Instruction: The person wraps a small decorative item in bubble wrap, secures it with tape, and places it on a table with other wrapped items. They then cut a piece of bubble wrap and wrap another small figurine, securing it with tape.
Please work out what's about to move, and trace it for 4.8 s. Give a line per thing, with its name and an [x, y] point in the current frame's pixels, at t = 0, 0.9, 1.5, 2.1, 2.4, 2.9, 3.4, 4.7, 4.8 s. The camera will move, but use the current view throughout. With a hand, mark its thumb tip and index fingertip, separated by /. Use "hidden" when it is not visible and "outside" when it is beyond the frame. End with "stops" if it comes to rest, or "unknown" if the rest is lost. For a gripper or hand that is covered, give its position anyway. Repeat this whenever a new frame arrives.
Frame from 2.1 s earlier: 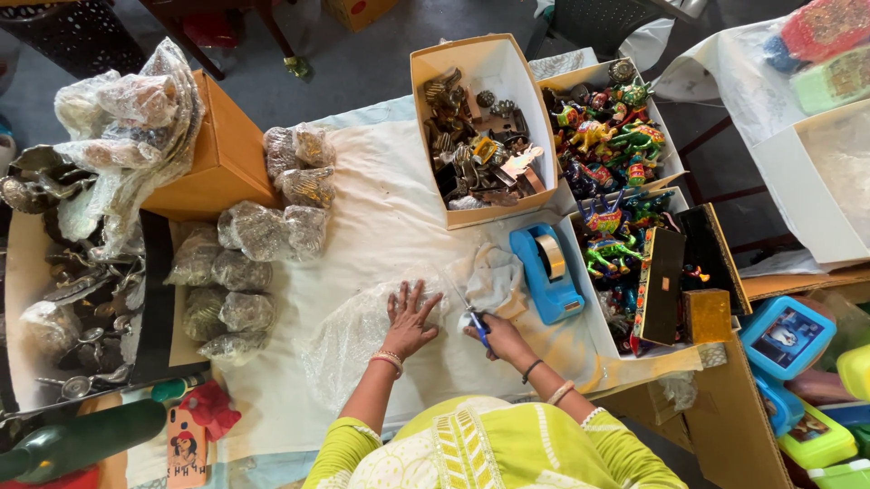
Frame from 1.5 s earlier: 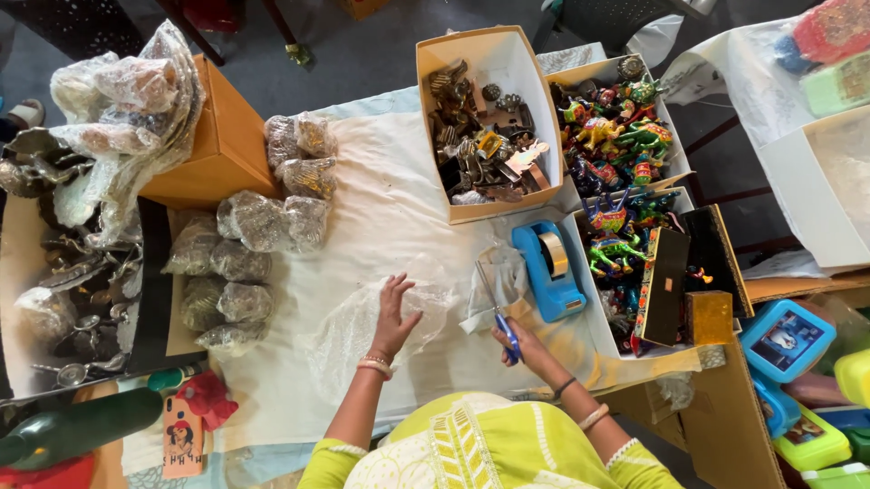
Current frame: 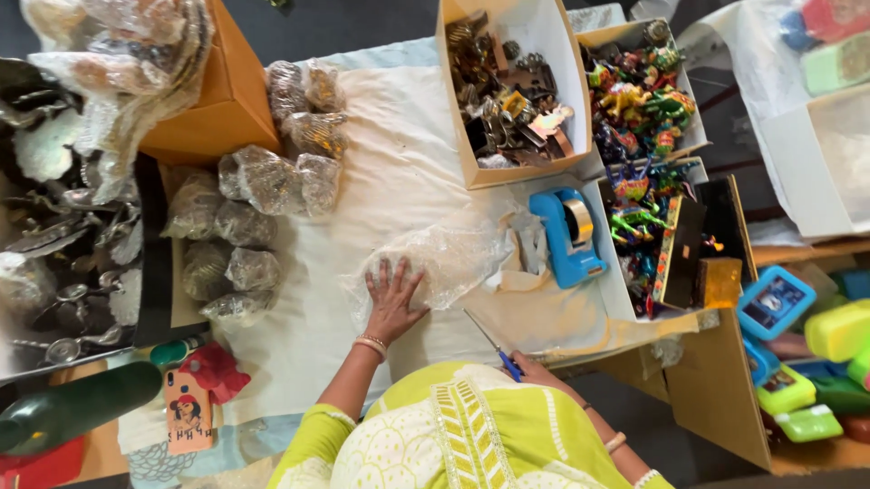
blue-handled scissors: [499, 352] [479, 339] [470, 323] [465, 319] [473, 334] [473, 332] [467, 317] [460, 306] [457, 304]
right hand: [502, 375]/[506, 365] [473, 351]/[484, 353] [463, 336]/[476, 340] [457, 331]/[468, 337] [466, 347]/[475, 351] [466, 343]/[473, 345] [460, 330]/[471, 335] [453, 319]/[463, 323] [448, 313]/[463, 319]

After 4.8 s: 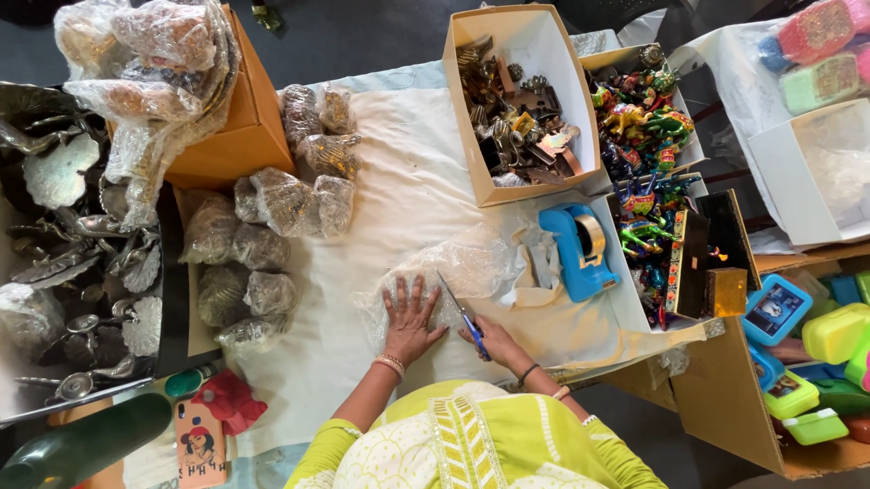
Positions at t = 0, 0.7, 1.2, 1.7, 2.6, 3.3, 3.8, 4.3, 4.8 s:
blue-handled scissors: [468, 321] [462, 309] [466, 308] [461, 305] [473, 321] [466, 307] [455, 295] [466, 289] [487, 331]
bubble wrap sheet: [432, 283] [430, 282] [430, 283] [429, 284] [430, 283] [426, 286] [420, 286] [407, 299] [408, 300]
right hand: [459, 330]/[474, 336] [456, 324]/[473, 325] [459, 322]/[473, 315] [452, 318]/[468, 319] [468, 338]/[482, 336] [456, 320]/[471, 320] [445, 306]/[461, 307] [457, 300]/[467, 303] [481, 347]/[495, 341]

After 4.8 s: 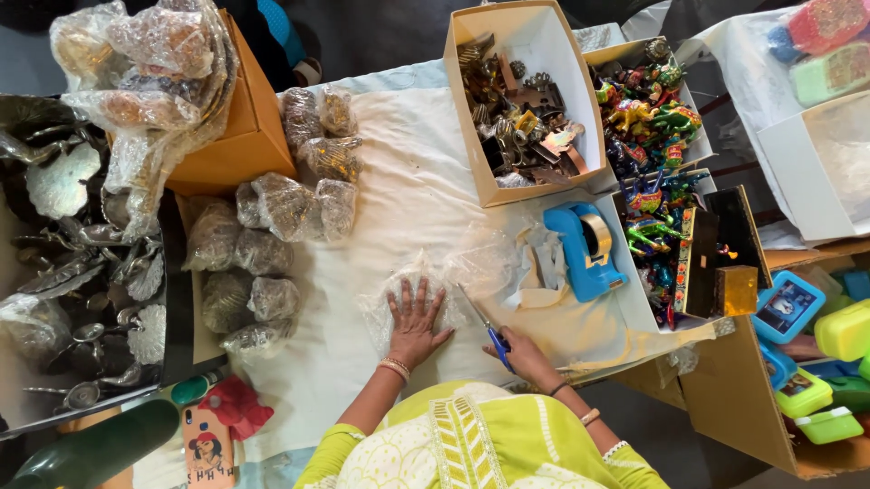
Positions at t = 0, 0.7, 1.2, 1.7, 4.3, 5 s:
blue-handled scissors: [491, 331] [532, 277] [532, 278] [543, 282] [529, 286] [529, 286]
bubble wrap sheet: [411, 302] [412, 299] [418, 302] [437, 298] [421, 302] [421, 302]
bubble wrap offcut: [481, 261] [519, 225] [500, 227] stops
left hand: [453, 331]/[442, 289] [453, 328]/[443, 288] [458, 323]/[447, 291] [449, 296]/[450, 289] [452, 417]/[458, 389] [398, 349]/[400, 343]
right hand: [485, 348]/[499, 341] [529, 294]/[547, 273] [550, 302]/[555, 280] [564, 301]/[566, 290] [533, 163]/[543, 132] [538, 129]/[538, 122]

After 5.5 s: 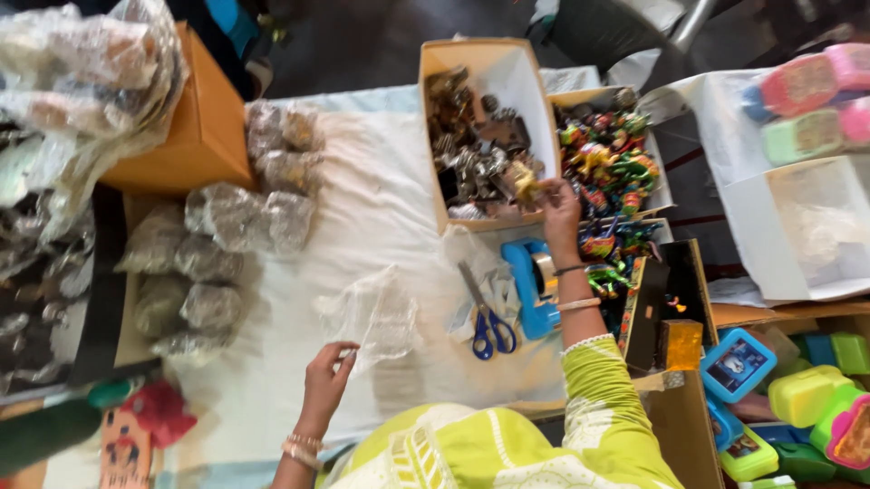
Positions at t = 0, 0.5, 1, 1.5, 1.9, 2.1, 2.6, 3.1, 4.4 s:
small white cloth: [488, 299] [488, 299] [488, 299] [488, 299] [488, 299] [488, 299] [488, 299] [488, 299] [510, 287]
gold figurine with square base: [525, 183] [534, 182] [535, 169] [502, 191] stops
copper deity figurine: hidden hidden hidden hidden hidden hidden hidden [565, 181] [409, 311]
left hand: [353, 351]/[356, 344] [359, 351]/[358, 342] [369, 352]/[356, 316] [372, 354]/[356, 316] [373, 356]/[356, 317] [374, 356]/[357, 316] [375, 357]/[358, 319] [375, 349]/[362, 315] [384, 309]/[418, 304]
right hand: [537, 190]/[541, 184] [545, 188]/[547, 182] [544, 172]/[548, 167] [519, 170]/[524, 168] [508, 170]/[521, 149] [512, 168]/[524, 149] [525, 168]/[537, 159] [566, 183]/[571, 175] [529, 291]/[528, 282]

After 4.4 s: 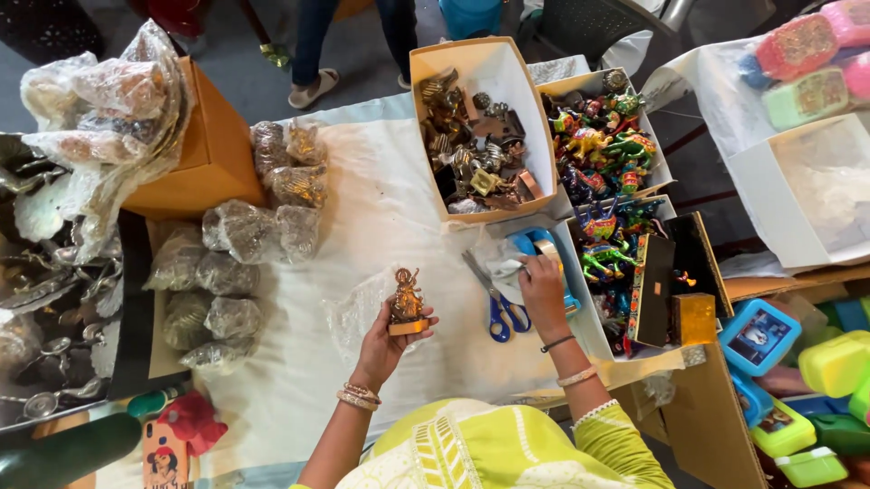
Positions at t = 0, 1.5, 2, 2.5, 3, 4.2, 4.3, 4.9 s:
small white cloth: [508, 272] [484, 261] [505, 286] [505, 286] [505, 286] [415, 267] [416, 296] [431, 294]
copper deity figurine: [405, 302] [437, 326] [406, 311] [384, 298] [394, 305] [417, 311] [412, 307] [432, 276]
left hand: [382, 302]/[415, 295] [424, 323]/[437, 322] [403, 325]/[398, 308] [385, 336]/[354, 297] [390, 302]/[393, 286] [403, 295]/[421, 285] [392, 294]/[414, 284] [410, 287]/[430, 272]
right hand: [523, 271]/[521, 262] [486, 291]/[473, 279] [415, 331]/[412, 309] [396, 313]/[389, 287] [414, 323]/[408, 311] [420, 289]/[414, 260] [422, 316]/[409, 296] [436, 324]/[423, 308]

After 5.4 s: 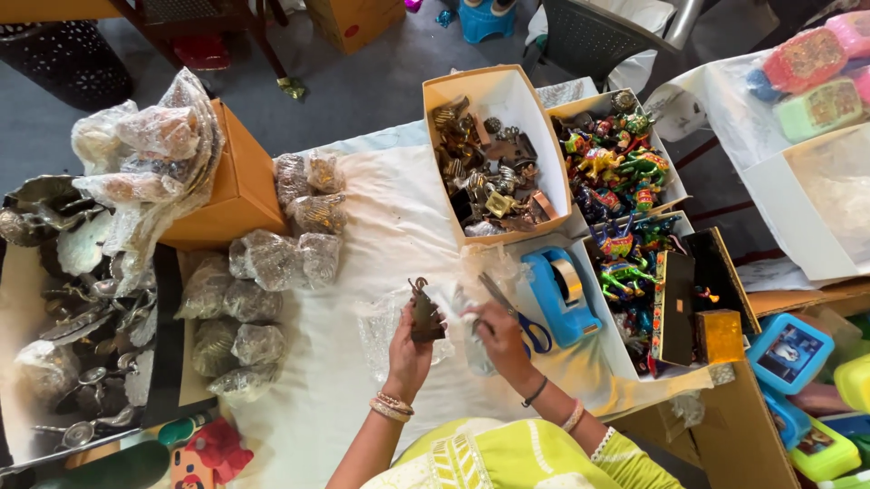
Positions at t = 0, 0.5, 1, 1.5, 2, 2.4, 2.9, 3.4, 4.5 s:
small white cloth: [472, 337] [468, 302] [528, 309] stops
copper deity figurine: [423, 311] [460, 345] [426, 343] [439, 339] [414, 315] [409, 316] [411, 318] [411, 316] [445, 296]
left hand: [405, 311]/[423, 296] [449, 340]/[465, 329] [431, 346]/[424, 327] [425, 350]/[426, 328] [417, 376]/[411, 356] [407, 382]/[408, 354] [395, 381]/[392, 355] stops
right hand: [474, 330]/[457, 320] [473, 293]/[468, 285] [475, 333]/[474, 317] [439, 349]/[432, 330] [420, 320]/[415, 301] [414, 320]/[407, 299] [416, 336]/[419, 302] [418, 340]/[412, 303] [443, 306]/[444, 290]

